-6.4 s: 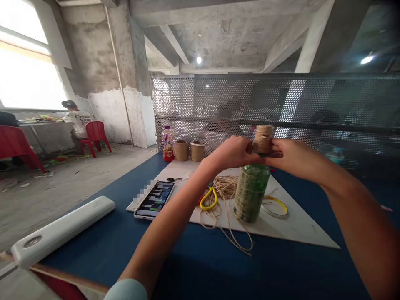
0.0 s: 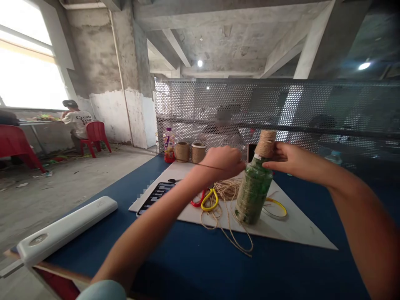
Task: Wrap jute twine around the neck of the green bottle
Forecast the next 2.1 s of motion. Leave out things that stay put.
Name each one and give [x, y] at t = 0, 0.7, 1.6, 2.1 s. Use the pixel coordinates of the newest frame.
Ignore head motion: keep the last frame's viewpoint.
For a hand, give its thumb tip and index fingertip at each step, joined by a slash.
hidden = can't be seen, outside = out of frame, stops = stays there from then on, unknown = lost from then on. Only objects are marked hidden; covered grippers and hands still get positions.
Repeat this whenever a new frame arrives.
left hand: [238, 163]/[230, 167] [152, 195]/[148, 198] [157, 203]/[165, 183] [158, 199]/[166, 183]

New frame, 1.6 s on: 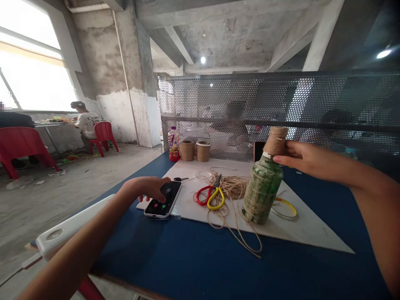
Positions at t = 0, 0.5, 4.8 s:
left hand: [164, 202]/[171, 182] [165, 198]/[172, 181] [191, 182]/[188, 178]

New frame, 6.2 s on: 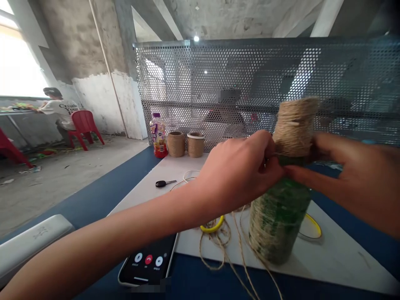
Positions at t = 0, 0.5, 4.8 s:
green glass bottle with twine-wrapped neck: [284, 192] [283, 193] [256, 168]
left hand: [274, 161]/[270, 165] [270, 159]/[265, 163] [245, 144]/[246, 152]

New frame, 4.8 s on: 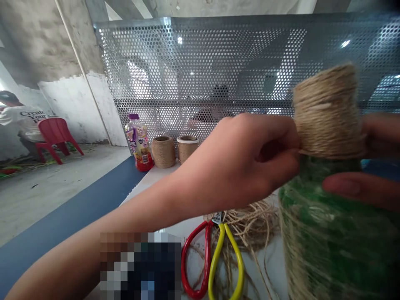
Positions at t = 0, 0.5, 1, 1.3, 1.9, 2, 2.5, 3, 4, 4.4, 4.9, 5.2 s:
green glass bottle with twine-wrapped neck: [334, 212] [309, 203] [290, 197] [281, 193] [299, 197] [300, 198] [295, 198] [293, 198] [292, 190] [290, 191] [294, 187] [336, 168]
left hand: [290, 157]/[291, 172] [233, 144]/[228, 152] [279, 126]/[274, 144] [298, 139]/[274, 146] [304, 147]/[297, 156] [302, 146]/[297, 154] [310, 140]/[284, 151] [306, 141]/[280, 144] [306, 141]/[289, 137] [302, 140]/[287, 139] [245, 145]/[248, 151] [221, 172]/[226, 167]

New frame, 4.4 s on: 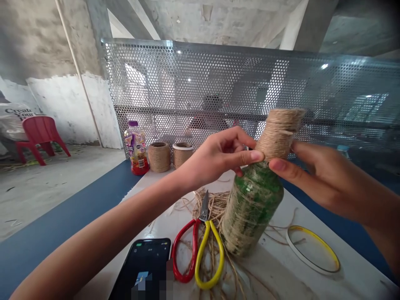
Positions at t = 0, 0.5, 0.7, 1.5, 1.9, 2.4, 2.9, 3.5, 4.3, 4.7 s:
green glass bottle with twine-wrapped neck: [258, 192] [263, 190] [293, 176] [277, 185] [271, 194] [268, 196] [270, 196] [272, 198] [277, 204] [286, 206]
loose strand of jute twine: [236, 267] [236, 267] [236, 267] [240, 233] [231, 223] [230, 244] [231, 245] [238, 242] [241, 242] [261, 270]
left hand: [264, 156]/[256, 155] [232, 155]/[234, 160] [213, 177]/[217, 172] [218, 189]/[217, 184] [220, 170]/[220, 173] [252, 144]/[247, 153] [270, 157]/[257, 166] [268, 155]/[264, 163] [277, 154]/[266, 163] [278, 159]/[263, 170]
right hand: [270, 165]/[254, 151] [272, 158]/[265, 155] [306, 141]/[295, 140] [290, 153]/[272, 149] [283, 159]/[266, 156] [279, 161]/[263, 157] [283, 163]/[263, 147] [290, 154]/[259, 143] [288, 184]/[278, 165] [295, 175]/[294, 174]

